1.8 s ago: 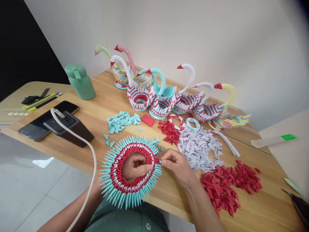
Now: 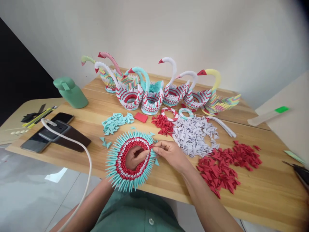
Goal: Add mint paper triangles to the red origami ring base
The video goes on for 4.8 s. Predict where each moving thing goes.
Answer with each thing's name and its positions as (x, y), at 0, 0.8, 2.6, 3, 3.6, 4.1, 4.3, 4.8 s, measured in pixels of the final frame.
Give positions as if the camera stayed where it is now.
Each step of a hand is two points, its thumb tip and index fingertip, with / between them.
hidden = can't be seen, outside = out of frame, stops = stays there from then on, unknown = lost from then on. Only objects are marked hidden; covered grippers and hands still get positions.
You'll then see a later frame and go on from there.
red, white and mint origami ring: (131, 160) (127, 161) (121, 156) (123, 159) (125, 164) (127, 165) (127, 164) (128, 166)
mint paper triangle: (156, 162) (158, 168) (154, 143) (157, 147) (157, 144) (157, 148) (157, 146) (157, 151)
left hand: (151, 150)/(140, 157) (144, 148)/(136, 157) (135, 140)/(132, 154) unknown
right hand: (153, 147)/(153, 152) (159, 163)/(160, 167) (152, 145)/(155, 146) (157, 143)/(156, 144) (158, 142)/(158, 142) (156, 145)/(156, 145) (156, 144)/(155, 144) (155, 146)/(156, 150)

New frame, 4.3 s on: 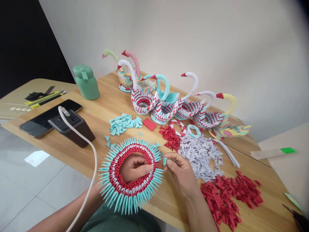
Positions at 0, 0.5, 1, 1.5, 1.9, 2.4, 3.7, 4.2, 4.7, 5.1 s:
red, white and mint origami ring: (131, 175) (131, 177) (131, 177) (132, 174) (131, 174) (133, 175) (185, 140) (179, 141) (190, 139) (190, 140)
mint paper triangle: (165, 161) (165, 167) (163, 165) (163, 168) (159, 164) (160, 165) hidden hidden hidden hidden
small bunch of mint paper triangles: hidden hidden hidden hidden hidden hidden (156, 160) (156, 160) (147, 147) (138, 123)
left hand: (152, 167)/(147, 177) (149, 170)/(143, 182) (140, 172)/(145, 168) (152, 166)/(146, 173) unknown
right hand: (166, 160)/(163, 158) (166, 162)/(164, 166) (165, 162)/(164, 165) (164, 164)/(163, 168) (160, 163)/(160, 164) (160, 163)/(163, 173) (202, 151)/(195, 143) (199, 147)/(191, 144) (211, 147)/(204, 143) (212, 147)/(205, 143)

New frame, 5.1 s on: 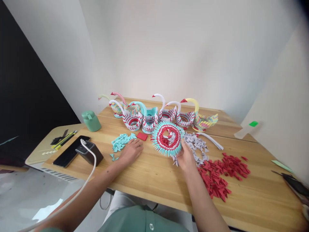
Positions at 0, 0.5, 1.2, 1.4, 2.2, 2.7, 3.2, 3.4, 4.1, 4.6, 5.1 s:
red, white and mint origami ring: (168, 138) (169, 139) (168, 141) (166, 142) (154, 148) (153, 159) (152, 159) (151, 163) (149, 169) stops
small bunch of mint paper triangles: (132, 137) (134, 148) hidden hidden hidden hidden hidden hidden hidden hidden hidden
left hand: (142, 150)/(144, 151) (128, 157)/(125, 143) (140, 144)/(140, 137) (136, 145)/(138, 140) (135, 143)/(141, 140) (142, 153)/(141, 144) (147, 152)/(148, 140) (146, 157)/(146, 143) (148, 155)/(148, 151) (148, 155)/(147, 153) (150, 154)/(148, 152)
right hand: (181, 138)/(179, 137) (181, 138)/(179, 137) (180, 139)/(178, 137) (178, 140)/(176, 138) (167, 156)/(161, 152) (170, 166)/(167, 161) (164, 158)/(164, 151) (163, 158)/(163, 159) (158, 159)/(158, 159) (159, 159)/(160, 161) (157, 157)/(158, 159)

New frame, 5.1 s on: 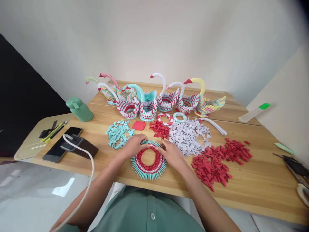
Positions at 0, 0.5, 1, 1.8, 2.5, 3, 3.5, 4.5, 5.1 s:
left hand: (149, 143)/(147, 142) (150, 145)/(148, 142) (139, 148)/(140, 138) (142, 160)/(142, 152) (146, 177)/(152, 171) (149, 174)/(152, 170) (136, 177)/(141, 167) (149, 174)/(153, 171) (142, 172)/(146, 164)
right hand: (156, 146)/(158, 148) (156, 147)/(157, 147) (164, 154)/(161, 147) (172, 162)/(165, 155) (162, 169)/(155, 164) (159, 167)/(154, 166) (166, 168)/(157, 163) (157, 172)/(153, 170) (164, 167)/(157, 166)

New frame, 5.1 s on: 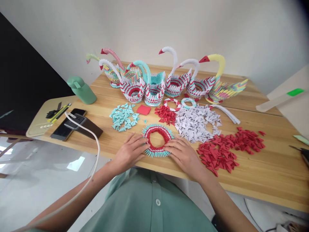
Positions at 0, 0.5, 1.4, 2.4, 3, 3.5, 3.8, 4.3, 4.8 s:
red, white and mint origami ring: (157, 140) (160, 141) (162, 140) (163, 138) (165, 141) (167, 140) (165, 145) stops
left hand: (146, 155)/(151, 148) (154, 153)/(156, 150) (158, 156)/(159, 152) (156, 153)/(160, 146) (162, 153)/(162, 152) (155, 149)/(160, 147) (160, 159)/(162, 156) (160, 159)/(162, 152) (166, 163)/(165, 159)
right hand: (169, 151)/(162, 150) (160, 155)/(158, 151) (168, 154)/(165, 151) (166, 152)/(164, 149) (166, 155)/(164, 152) (171, 154)/(168, 151) (169, 159)/(164, 156) (172, 156)/(167, 154) (169, 162)/(166, 160)

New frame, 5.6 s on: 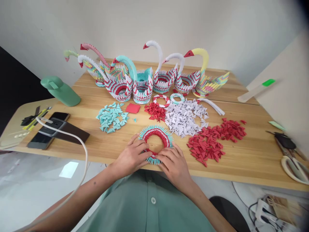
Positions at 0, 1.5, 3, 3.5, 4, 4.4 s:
red, white and mint origami ring: (155, 144) (157, 144) (162, 136) (162, 130) (156, 132) (154, 134)
left hand: (149, 158)/(151, 154) (147, 155)/(149, 153) (157, 155)/(148, 116) (156, 147)/(152, 112) (154, 145)/(151, 117) (150, 149)/(150, 119)
right hand: (159, 160)/(155, 157) (155, 161)/(154, 156) (166, 155)/(180, 120) (168, 149)/(184, 110) (159, 146)/(171, 114) (157, 149)/(163, 118)

